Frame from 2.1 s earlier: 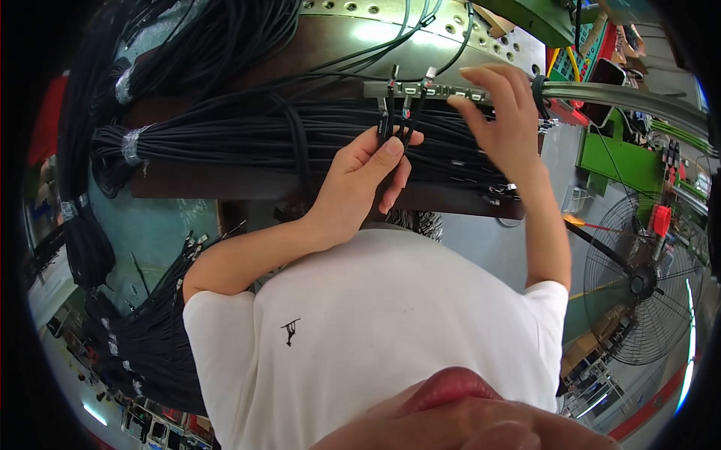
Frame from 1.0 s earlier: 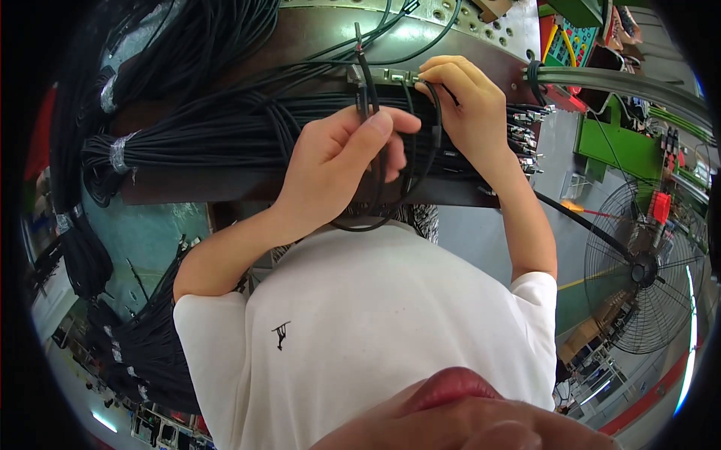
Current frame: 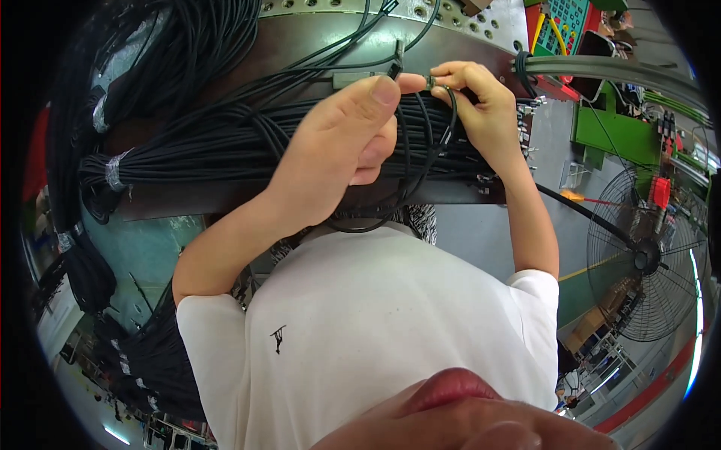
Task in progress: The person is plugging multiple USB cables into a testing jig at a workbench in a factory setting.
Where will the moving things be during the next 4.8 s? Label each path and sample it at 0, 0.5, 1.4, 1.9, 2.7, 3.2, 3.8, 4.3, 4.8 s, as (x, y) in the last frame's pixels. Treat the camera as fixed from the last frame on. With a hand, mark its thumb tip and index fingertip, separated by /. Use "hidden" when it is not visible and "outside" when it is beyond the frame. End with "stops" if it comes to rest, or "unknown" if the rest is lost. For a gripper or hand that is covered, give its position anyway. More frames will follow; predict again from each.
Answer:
bunch of black USB cables: (410, 169) (420, 173) (416, 190) (415, 171) (414, 166) (414, 166) (402, 171) (383, 64) (368, 56)
bunch of black USB cables: (344, 51) (344, 51) (344, 51) (344, 51) (377, 25) (329, 59) hidden hidden hidden
slotted metal jig bar: (400, 81) (407, 83) (405, 85) (415, 80) (414, 82) (414, 82) (400, 84) hidden hidden
slotted metal jig bar: hidden hidden hidden hidden hidden outside (383, 15) stops
left hand: (392, 77)/(422, 87) (418, 91)/(431, 131) (443, 141)/(439, 126) (381, 109)/(364, 88) outside (362, 10)/(335, 52) unknown
right hand: (438, 90)/(443, 82) (463, 98)/(453, 76) (444, 95)/(466, 89) (461, 93)/(468, 85) outside outside (415, 73)/(411, 47) outside outside

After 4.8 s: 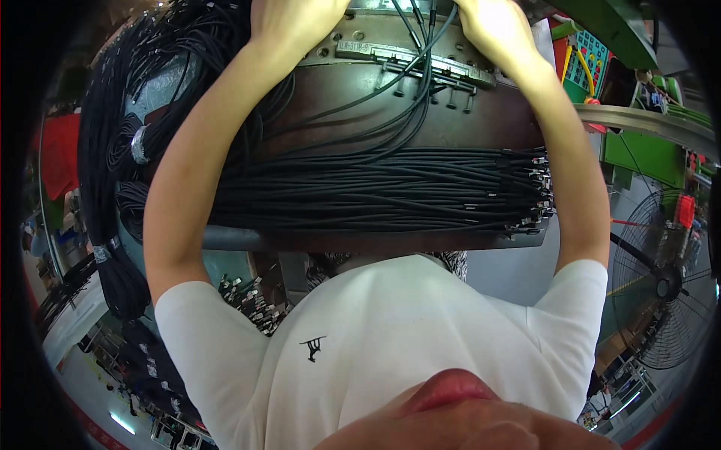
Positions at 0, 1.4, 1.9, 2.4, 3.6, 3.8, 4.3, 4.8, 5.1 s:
left hand: outside outside outside outside (302, 282)/(323, 240) (303, 245)/(299, 227) (293, 223)/(289, 207) (325, 259)/(320, 233) (482, 255)/(489, 194)
right hand: outside outside outside outside (598, 214)/(606, 199) (496, 236)/(507, 218) (499, 219)/(504, 207) (551, 209)/(554, 197) (495, 88)/(507, 68)

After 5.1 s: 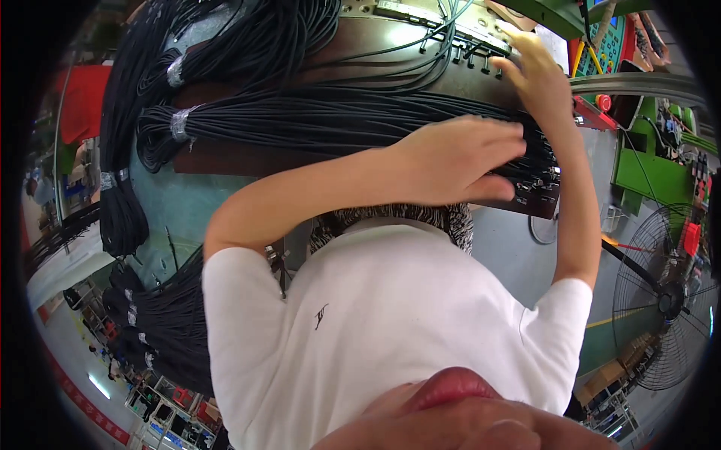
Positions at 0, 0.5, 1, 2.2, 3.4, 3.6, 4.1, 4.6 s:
bunch of black USB cables: hidden (394, 99) (392, 111) (437, 137) (441, 164) (448, 174) (453, 174) (457, 168)
black plastic molding runner: (464, 48) (615, 137) hidden hidden hidden hidden hidden hidden
left hand: (493, 196)/(500, 142) (378, 108)/(383, 85) (389, 123)/(387, 107) (444, 123)/(460, 141) (449, 106)/(470, 135) (469, 121)/(481, 151) (467, 93)/(499, 120) (492, 109)/(500, 154)
right hand: (507, 60)/(519, 45) (619, 142)/(626, 130) (460, 39)/(466, 26) (483, 94)/(489, 77) (473, 101)/(471, 86) (495, 100)/(486, 81) (497, 103)/(492, 95) (492, 98)/(491, 84)

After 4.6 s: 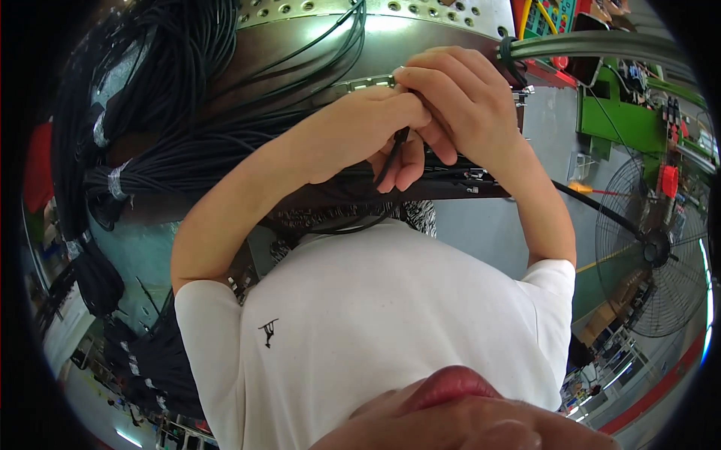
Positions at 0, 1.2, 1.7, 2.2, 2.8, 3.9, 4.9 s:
bunch of black USB cables: (336, 54) (367, 37) (354, 42) (155, 88) hidden hidden hidden
bunch of black USB cables: (389, 180) (398, 162) (398, 162) (398, 162) (389, 162) (312, 69) (312, 69)
metal jig bar with black pegs: hidden hidden hidden outside (332, 26) stops
left hand: (419, 106)/(438, 152) outside outside (80, 74)/(80, 99) (308, 99)/(320, 122) outside (236, 116)/(225, 58)
right hand: (422, 87)/(418, 72) outside outside (333, 11)/(345, 10) (404, 92)/(399, 76) outside outside

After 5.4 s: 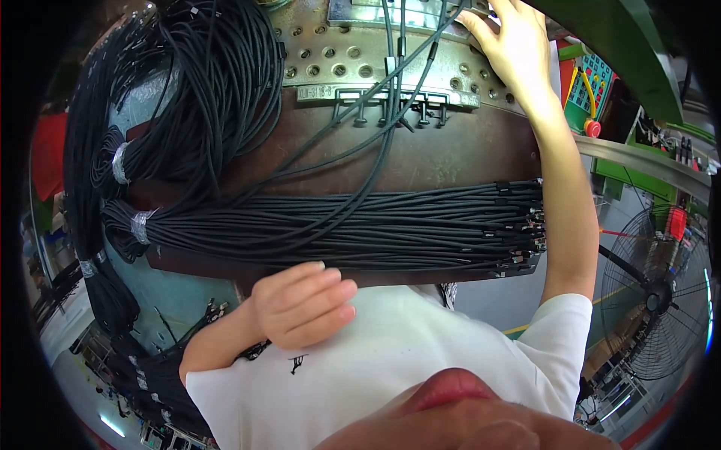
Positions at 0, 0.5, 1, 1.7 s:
left hand: (336, 305)/(345, 302) (287, 272)/(286, 253) (271, 254)/(270, 236) (311, 287)/(309, 276)
right hand: (464, 13)/(481, 1) (590, 221)/(600, 204) (477, 244)/(486, 230) (528, 233)/(541, 219)

